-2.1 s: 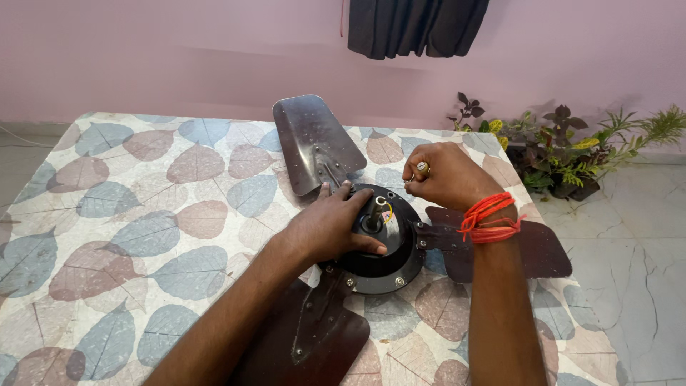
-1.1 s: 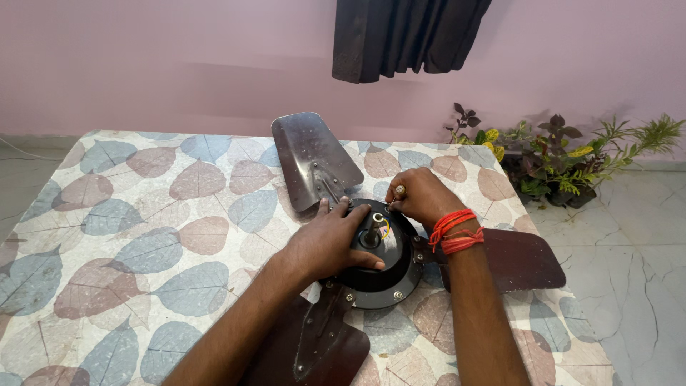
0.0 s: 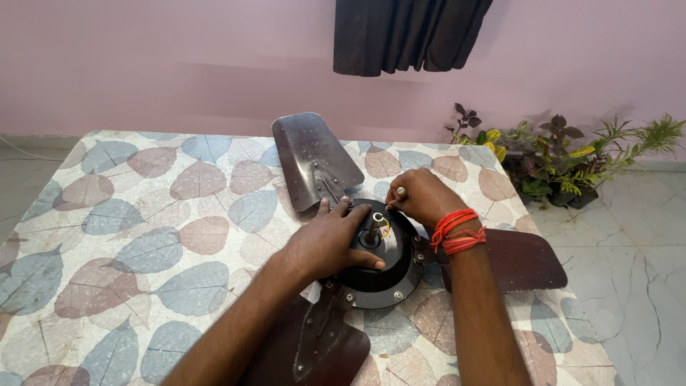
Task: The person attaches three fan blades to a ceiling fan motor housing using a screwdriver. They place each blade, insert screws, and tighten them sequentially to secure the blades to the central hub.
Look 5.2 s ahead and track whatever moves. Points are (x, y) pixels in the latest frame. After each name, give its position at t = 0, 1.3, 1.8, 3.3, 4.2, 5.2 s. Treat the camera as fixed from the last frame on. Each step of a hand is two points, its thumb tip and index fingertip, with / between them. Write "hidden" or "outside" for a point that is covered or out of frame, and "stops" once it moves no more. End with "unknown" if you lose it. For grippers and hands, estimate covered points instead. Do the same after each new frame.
yellow-handled screwdriver: (398, 196) (398, 197) (418, 182) (460, 160) (483, 199) (437, 208)
right hand: (392, 207)/(393, 207) (393, 206)/(391, 204) (410, 139)/(422, 167) (445, 160)/(474, 106) (477, 198)/(511, 161) (421, 214)/(440, 186)

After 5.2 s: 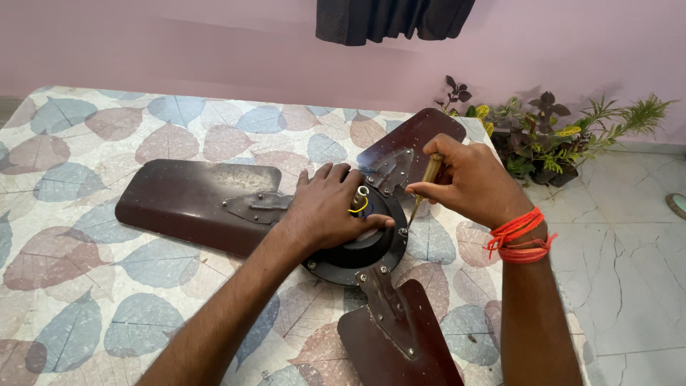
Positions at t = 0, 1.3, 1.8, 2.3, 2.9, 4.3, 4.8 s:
yellow-handled screwdriver: (426, 182) (422, 184) (432, 191) (430, 184) (419, 191) (423, 197) (425, 194)
right hand: (410, 188)/(430, 160) (418, 189)/(415, 153) (431, 194)/(441, 181) (424, 182)/(434, 168) (419, 176)/(418, 159) (420, 188)/(420, 171) (428, 181)/(442, 183)

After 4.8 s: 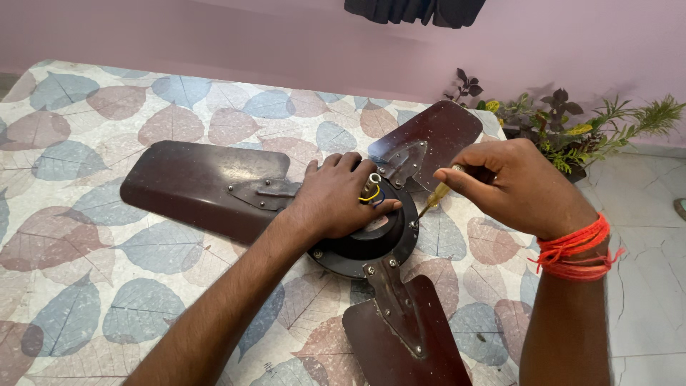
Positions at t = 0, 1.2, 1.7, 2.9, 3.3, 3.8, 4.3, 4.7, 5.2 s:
right hand: (445, 177)/(458, 180) (432, 177)/(440, 189) (431, 174)/(425, 160) (440, 163)/(478, 196) (428, 168)/(455, 183) (430, 184)/(435, 174) (430, 187)/(445, 175) (442, 182)/(432, 173) (450, 185)/(461, 194)

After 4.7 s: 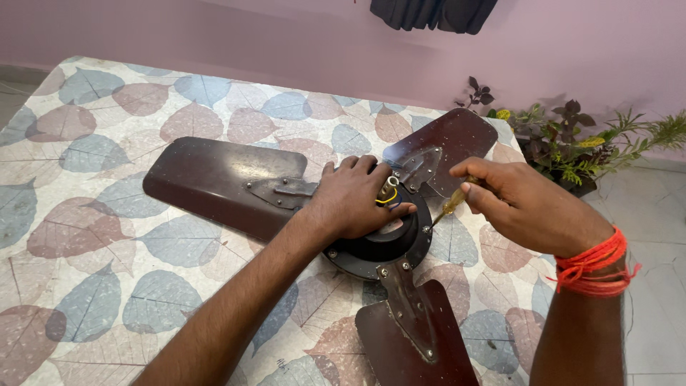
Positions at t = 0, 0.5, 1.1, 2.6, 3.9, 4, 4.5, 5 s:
yellow-handled screwdriver: (456, 198) (465, 202) (464, 206) (460, 203) (458, 201) (464, 203) (470, 211) (466, 207)
right hand: (459, 185)/(448, 176) (467, 189)/(478, 198) (463, 181)/(507, 215) (464, 189)/(478, 196) (452, 206)/(455, 185) (458, 209)/(460, 193) (472, 218)/(486, 224) (456, 205)/(474, 207)

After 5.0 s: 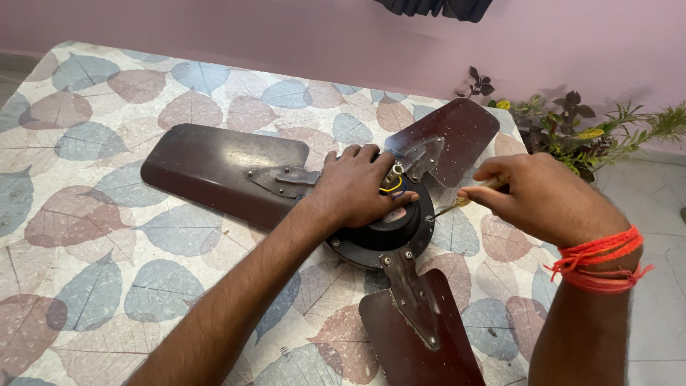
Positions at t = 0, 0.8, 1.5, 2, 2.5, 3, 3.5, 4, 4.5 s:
yellow-handled screwdriver: (471, 196) (475, 206) (472, 203) (473, 206) (468, 210) (470, 204) (469, 208) (470, 208) (474, 209)
right hand: (461, 194)/(478, 196) (469, 211)/(496, 217) (462, 212)/(468, 196) (467, 215)/(476, 205) (468, 210)/(501, 220) (463, 213)/(469, 204) (461, 209)/(487, 216) (460, 211)/(474, 208) (461, 223)/(470, 211)

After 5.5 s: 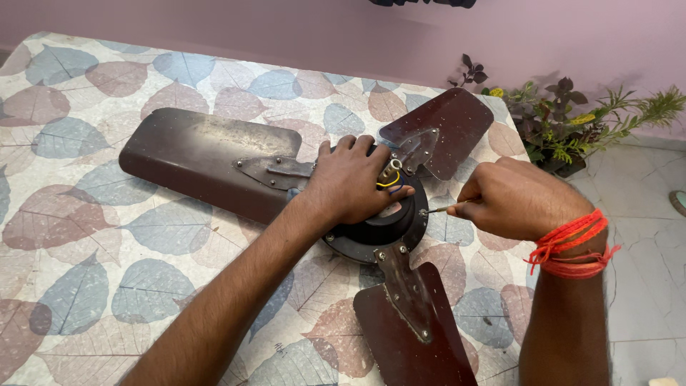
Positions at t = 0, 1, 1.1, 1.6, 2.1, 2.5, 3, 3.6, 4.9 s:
yellow-handled screwdriver: (459, 206) (461, 205) (470, 201) (462, 225) (452, 229) (457, 228) (455, 232) (438, 215) (438, 227)
right hand: (455, 212)/(468, 211) (457, 207)/(484, 214) (464, 205)/(489, 210) (443, 245)/(447, 222) (441, 252)/(440, 232) (445, 250)/(442, 229) (439, 254)/(440, 235) (426, 236)/(428, 202) (444, 224)/(453, 219)

